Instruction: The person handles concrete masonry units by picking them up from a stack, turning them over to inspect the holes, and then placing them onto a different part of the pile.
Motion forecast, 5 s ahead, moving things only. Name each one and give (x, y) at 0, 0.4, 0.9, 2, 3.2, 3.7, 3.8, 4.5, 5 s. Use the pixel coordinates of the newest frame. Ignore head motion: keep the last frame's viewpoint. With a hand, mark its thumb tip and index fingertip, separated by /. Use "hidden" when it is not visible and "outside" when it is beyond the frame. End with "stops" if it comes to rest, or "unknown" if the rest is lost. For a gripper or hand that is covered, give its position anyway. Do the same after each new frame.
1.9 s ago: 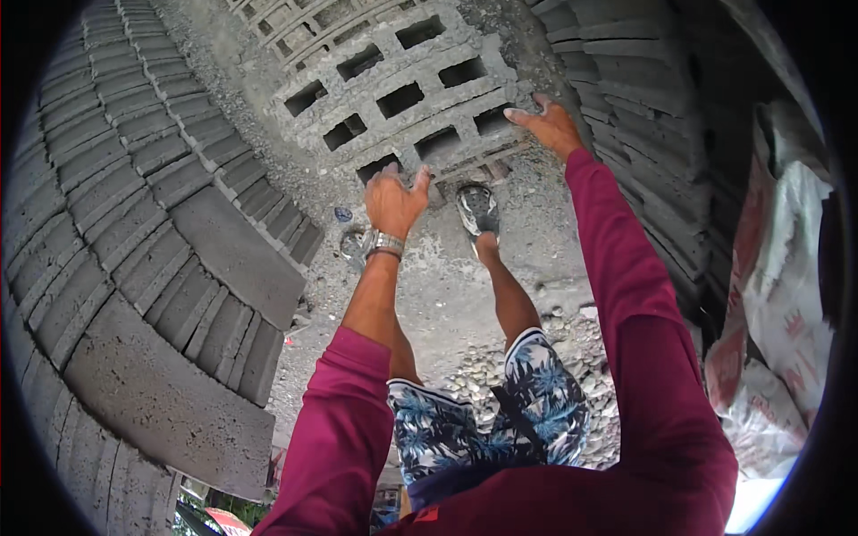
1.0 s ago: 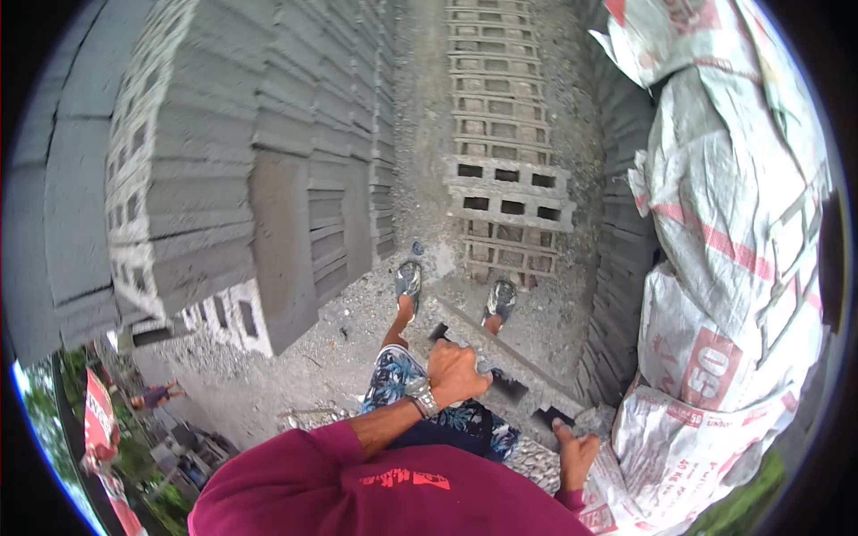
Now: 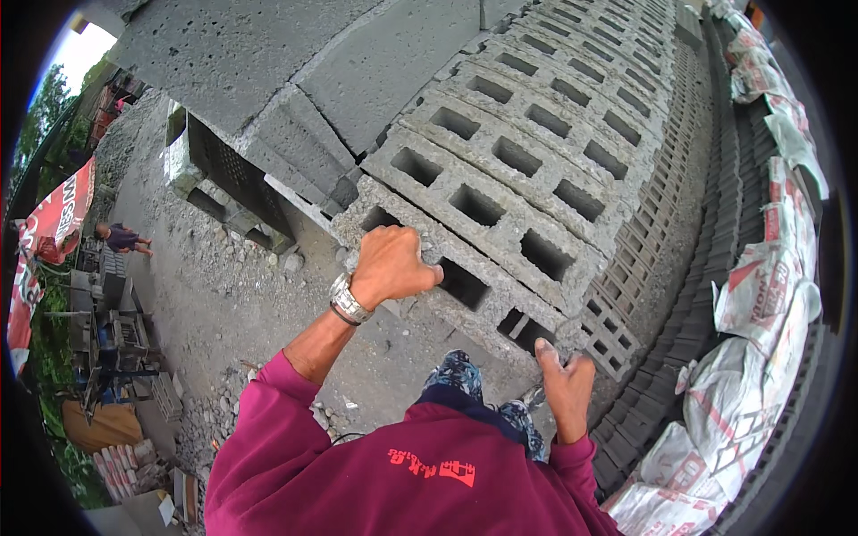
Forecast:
gray three-hole concrete block: (460, 283) (435, 265) stops
gray three-hole concrete block: (602, 347) (602, 347) (602, 347) (580, 368) (480, 492) (399, 364) (394, 333) (396, 318) (399, 331)
left hand: (431, 273)/(398, 265) (410, 251)/(376, 245) (605, 375)/(596, 345) (541, 347)/(534, 344) (420, 431)/(397, 422) (331, 292)/(309, 289) (328, 266)/(308, 265) (341, 236)/(318, 227) (419, 309)/(421, 277)
right hand: (540, 345)/(562, 380) (507, 329)/(537, 363) (581, 408)/(580, 414) (595, 394)/(597, 402) (527, 514)/(533, 527) (496, 412)/(513, 444) (487, 388)/(505, 422) (506, 388)/(510, 395) (471, 507)/(466, 510)

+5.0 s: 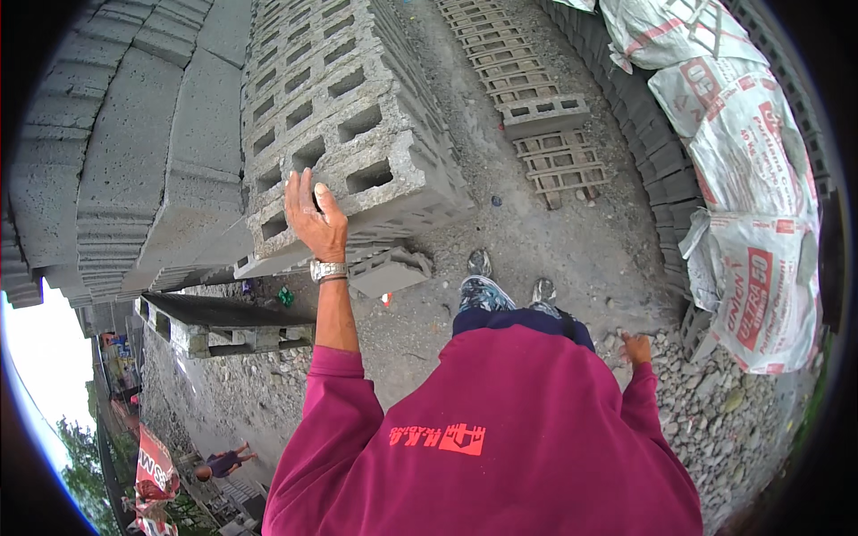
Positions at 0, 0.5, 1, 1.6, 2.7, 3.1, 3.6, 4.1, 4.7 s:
left hand: (325, 185)/(310, 172) (321, 182)/(309, 169) (321, 184)/(311, 170) (328, 193)/(315, 183) (307, 214)/(287, 216) (314, 205)/(299, 204) (358, 185)/(338, 182) (360, 177)/(339, 174) (364, 175)/(342, 171)
right hand: (626, 332)/(627, 341) (618, 286)/(615, 289) (601, 341)/(599, 345) (593, 238)/(593, 245) (639, 211)/(637, 218) (648, 210)/(646, 217) (639, 191)/(639, 197) (643, 169)/(643, 177) (646, 172)/(645, 178)

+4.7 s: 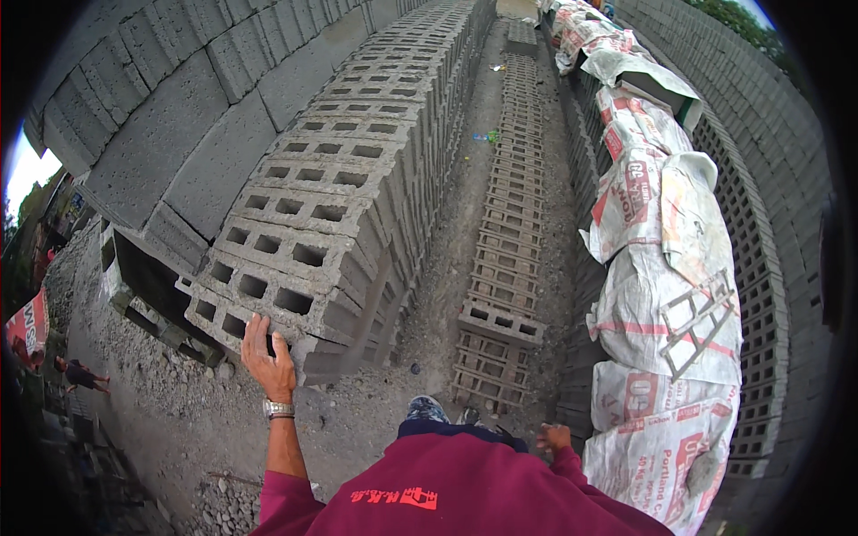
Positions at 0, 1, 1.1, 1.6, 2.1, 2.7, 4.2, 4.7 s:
left hand: (277, 335)/(266, 319) (288, 365)/(286, 335) (281, 371)/(284, 341) (307, 419)/(311, 405) (262, 468)/(259, 471) (283, 439)/(287, 434) (279, 451)/(279, 448) (229, 364)/(231, 348)
right hand: (544, 426)/(542, 429) (457, 510)/(455, 511) (447, 521)/(445, 521) outside outside outside stops

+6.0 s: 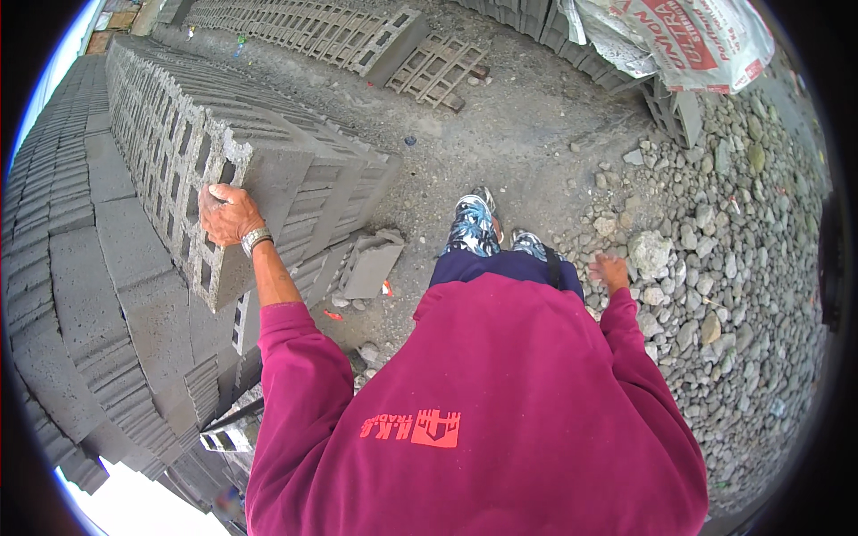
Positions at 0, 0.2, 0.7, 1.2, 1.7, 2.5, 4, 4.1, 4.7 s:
left hand: (215, 187)/(208, 189) (213, 190)/(208, 189) (212, 197)/(207, 193) (212, 197)/(207, 193) (215, 198)/(206, 192) (222, 194)/(209, 189) (198, 219)/(214, 221) (197, 219)/(214, 222) (163, 88)/(176, 98)
right hand: (596, 254)/(595, 258) (591, 265)/(589, 269) (593, 192)/(591, 198) (579, 145)/(582, 153) (583, 136)/(584, 144) (580, 111)/(581, 118) (468, 13)/(477, 20) (464, 13)/(473, 20) (422, 3)/(434, 7)

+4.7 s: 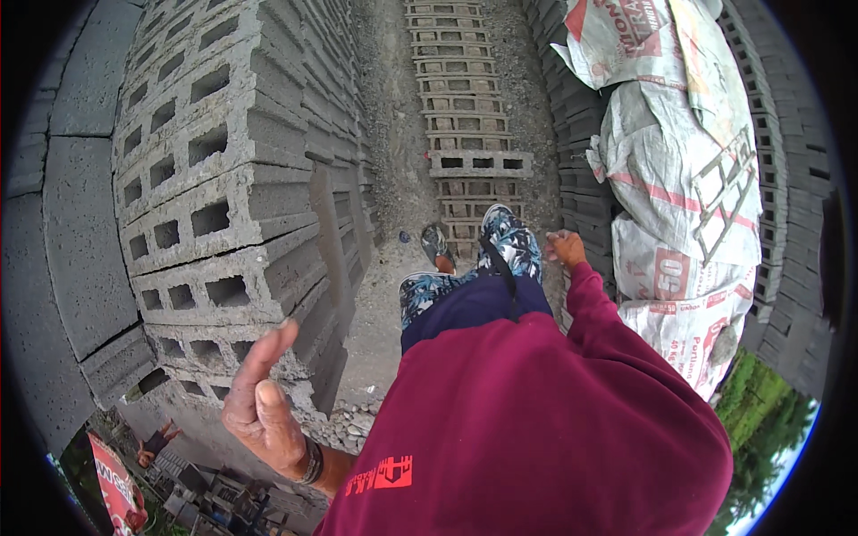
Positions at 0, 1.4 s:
left hand: (265, 381)/(260, 334) (452, 185)/(440, 194)
right hand: (543, 233)/(542, 239) (500, 175)/(513, 178)

